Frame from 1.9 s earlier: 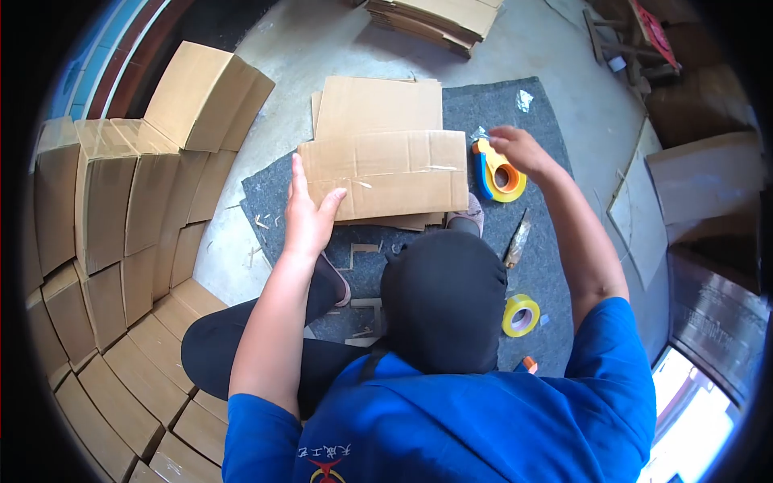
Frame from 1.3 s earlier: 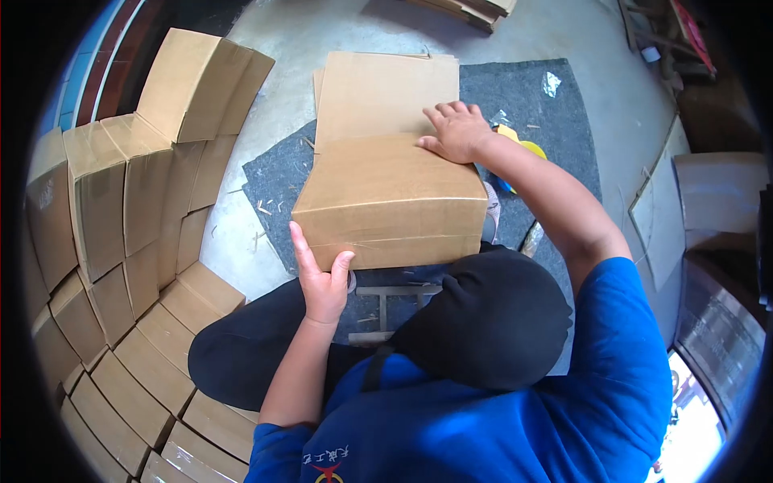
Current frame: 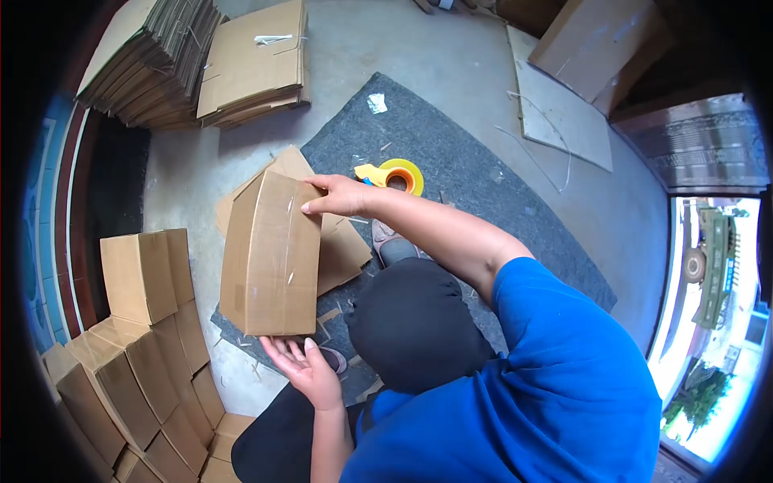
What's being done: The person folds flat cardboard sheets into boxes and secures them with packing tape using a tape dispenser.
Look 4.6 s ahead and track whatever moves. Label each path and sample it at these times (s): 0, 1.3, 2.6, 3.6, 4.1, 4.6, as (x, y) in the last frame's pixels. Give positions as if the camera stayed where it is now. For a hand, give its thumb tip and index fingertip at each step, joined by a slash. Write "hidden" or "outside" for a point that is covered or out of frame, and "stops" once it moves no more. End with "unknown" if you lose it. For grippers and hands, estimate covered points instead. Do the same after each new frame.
taped cardboard box: (273, 254) (112, 291) stops
cardboard sheet folded into a box: (336, 248) (336, 248) (298, 226) (303, 319) (304, 315) (282, 351)
left hand: (308, 343)/(262, 334) (122, 341)/(129, 352) (272, 285)/(271, 285) (299, 290)/(301, 263) (294, 261)/(300, 253) (211, 293)/(217, 288)
right hand: (303, 210)/(300, 186) (113, 286)/(113, 254) (371, 248)/(378, 245) (292, 280)/(293, 250) (305, 284)/(296, 251) (342, 293)/(334, 285)

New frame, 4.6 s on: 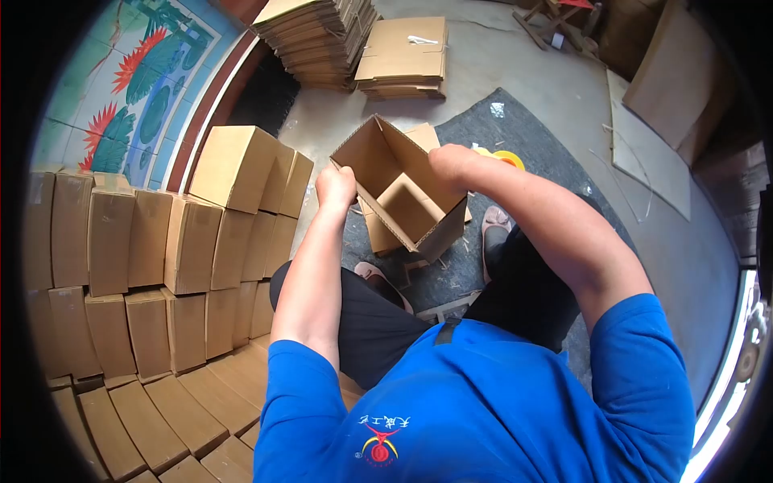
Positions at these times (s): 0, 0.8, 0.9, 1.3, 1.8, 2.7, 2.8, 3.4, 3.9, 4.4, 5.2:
cardboard sheet folded into a box: (401, 187) (398, 181) (399, 182) (410, 174) (419, 178) (401, 181) (397, 182) (392, 180) (392, 174) (395, 174) (395, 165)
left hand: (345, 171)/(348, 175) (432, 238)/(427, 227) (422, 220)/(415, 211) (429, 207)/(419, 209) (394, 150)/(384, 119) (430, 231)/(426, 212) (429, 229)/(425, 213) (383, 214)/(363, 193) (420, 199)/(394, 180) stops
right hand: (453, 184)/(447, 183) (442, 205)/(442, 193) (438, 203)/(440, 191) (434, 201)/(442, 169) (435, 203)/(439, 172) (432, 206)/(439, 163) (429, 207)/(435, 163) (406, 211)/(414, 170) (430, 223)/(413, 174) (405, 144)/(405, 126) (388, 130)/(392, 134)

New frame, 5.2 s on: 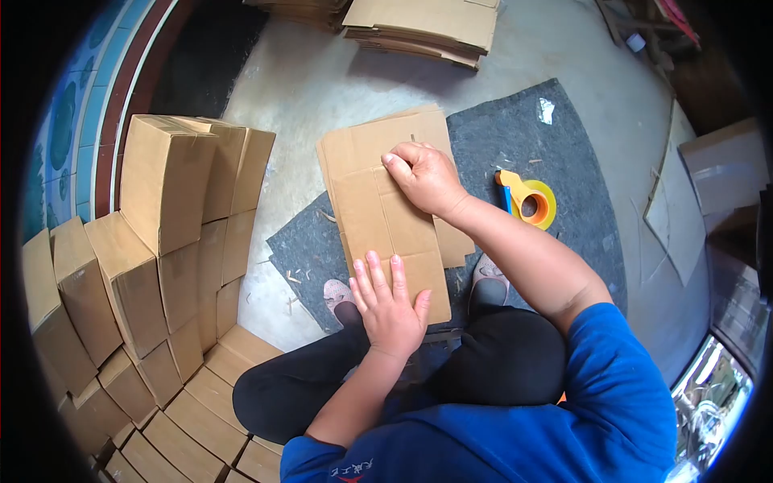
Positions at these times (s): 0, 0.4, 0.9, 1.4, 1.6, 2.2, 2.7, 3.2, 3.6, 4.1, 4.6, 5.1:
cardboard sheet folded into a box: (390, 242) (408, 262) (401, 268) (410, 247) (414, 244) (408, 235) (365, 266) (365, 266) (365, 266) (365, 266) (385, 250) (379, 259)
blue and yellow tape dispenser: (527, 202) (527, 202) (527, 202) (527, 202) (527, 202) (531, 201) (554, 265) (488, 326) (473, 250) (451, 197) (454, 197) (470, 195)
left hand: (424, 292)/(394, 257) (425, 292)/(393, 260) (410, 290)/(390, 267) (399, 301)/(390, 260) (394, 299)/(391, 261) (411, 294)/(392, 262) (464, 351)/(502, 321) (402, 315)/(431, 304) (315, 227)/(323, 219) (333, 196)/(335, 196) (342, 198)/(338, 193) (389, 169)/(380, 172)
right hand: (386, 161)/(392, 162) (443, 185)/(453, 151) (542, 341)/(537, 340) (539, 299)/(537, 297) (543, 257)/(549, 250) (516, 231)/(529, 219) (556, 331)/(569, 313) (518, 401)/(525, 345) (477, 292)/(512, 266) (453, 201)/(487, 204) (459, 197)/(488, 202) (476, 195)/(501, 195)

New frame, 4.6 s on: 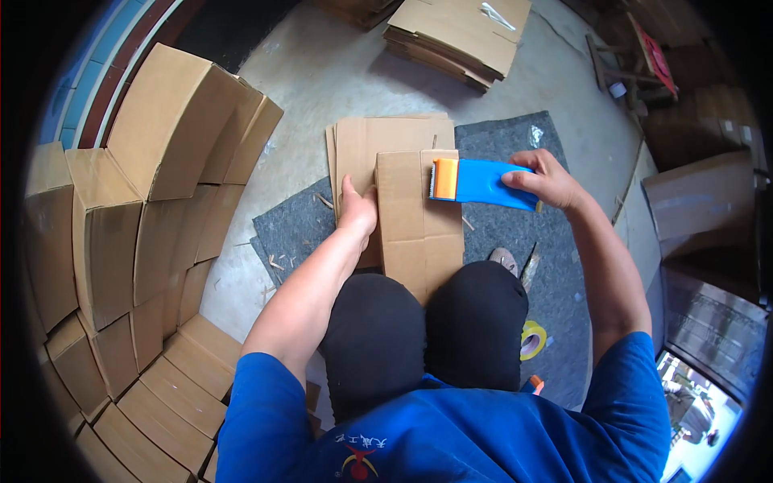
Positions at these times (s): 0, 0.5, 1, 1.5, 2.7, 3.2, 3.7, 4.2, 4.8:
cardboard sheet folded into a box: (419, 223) (428, 224) (434, 215) (411, 215) (456, 410) (456, 410) (429, 306) (441, 312) (443, 277)
blue and yellow tape dispenser: (486, 184) (499, 184) (499, 186) (496, 186) (570, 387) (509, 294) (498, 278) (497, 283) (542, 280)
left hand: (366, 176)/(357, 173) (430, 152)/(417, 154) (426, 152)/(416, 154) (366, 151)/(382, 154) (517, 410)/(531, 397) (362, 276)/(359, 278) (376, 265)/(378, 260) (383, 291)/(372, 265) unknown
right hand: (506, 177)/(519, 188) (517, 178)/(526, 185) (507, 183)/(524, 184) (468, 190)/(465, 164) (598, 428)/(597, 392) (520, 314)/(529, 292) (507, 288)/(517, 270) (508, 291)/(516, 274) (549, 288)/(559, 279)

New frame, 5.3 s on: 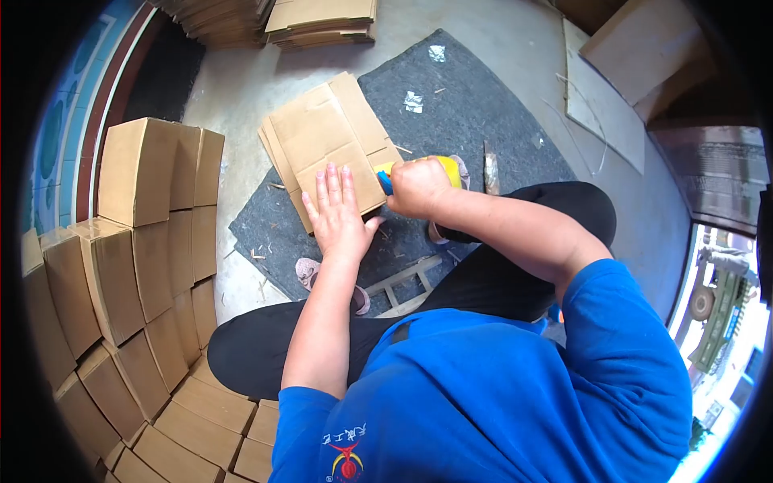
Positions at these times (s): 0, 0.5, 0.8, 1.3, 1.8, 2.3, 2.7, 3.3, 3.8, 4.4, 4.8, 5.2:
cardboard sheet folded into a box: (326, 151) (326, 146) (329, 158) (338, 165) (326, 162) (326, 162) (326, 162) (325, 171) (332, 176) (332, 169) (337, 166) (335, 163)
blue and yellow tape dispenser: (420, 176) (425, 218) (394, 222) (447, 150) (422, 149) (394, 175) (350, 160) (329, 155) (328, 157) (416, 116) (466, 108) (470, 103)
left hand: (377, 212)/(345, 165) (343, 166)/(324, 147) (299, 113)/(273, 101) (274, 185)/(273, 196) (302, 175)/(342, 174) (313, 197)/(330, 188) (258, 194)/(259, 193) (272, 191)/(273, 192) (268, 184)/(268, 186) (274, 178)/(279, 183) (279, 178)/(275, 185) (278, 178)/(256, 179)
right hand: (398, 197)/(403, 175) (402, 249)/(394, 224) (386, 242)/(391, 221) (429, 168)/(429, 153) (434, 165)/(428, 135) (400, 185)/(385, 164) (317, 175)/(347, 148) (291, 169)/(319, 147) (290, 168)/(319, 143) (388, 114)/(415, 103) (459, 99)/(473, 96) (466, 90)/(478, 90)

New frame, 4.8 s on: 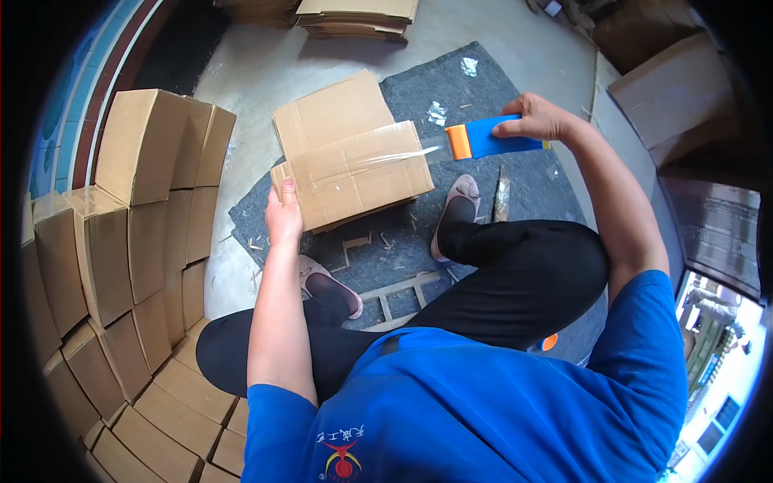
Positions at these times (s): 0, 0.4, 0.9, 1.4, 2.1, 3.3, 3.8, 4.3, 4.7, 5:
cardboard sheet folded into a box: (354, 175) (354, 173) (353, 177) (357, 174) (354, 172) (367, 161) (377, 155) (355, 174) (356, 168) (358, 176)
blue and yellow tape dispenser: (495, 136) (501, 134) (511, 130) (496, 137) (499, 140) (474, 160) (473, 147) stops
left hand: (291, 178)/(285, 182) (291, 178)/(266, 174) (292, 179)/(269, 174) (292, 178)/(268, 173) (456, 174)/(434, 122) (409, 153)/(421, 124) (414, 145)/(419, 116) (414, 142)/(414, 114) (312, 167)/(271, 151) (264, 165)/(269, 170)
right hand: (495, 132)/(507, 129) (504, 125)/(514, 125) (514, 122)/(525, 119) (498, 128)/(514, 126) (503, 130)/(516, 127) (450, 158)/(448, 146) (441, 128)/(449, 113) (428, 125)/(429, 114) (402, 138)/(409, 107) (421, 133)/(430, 114)

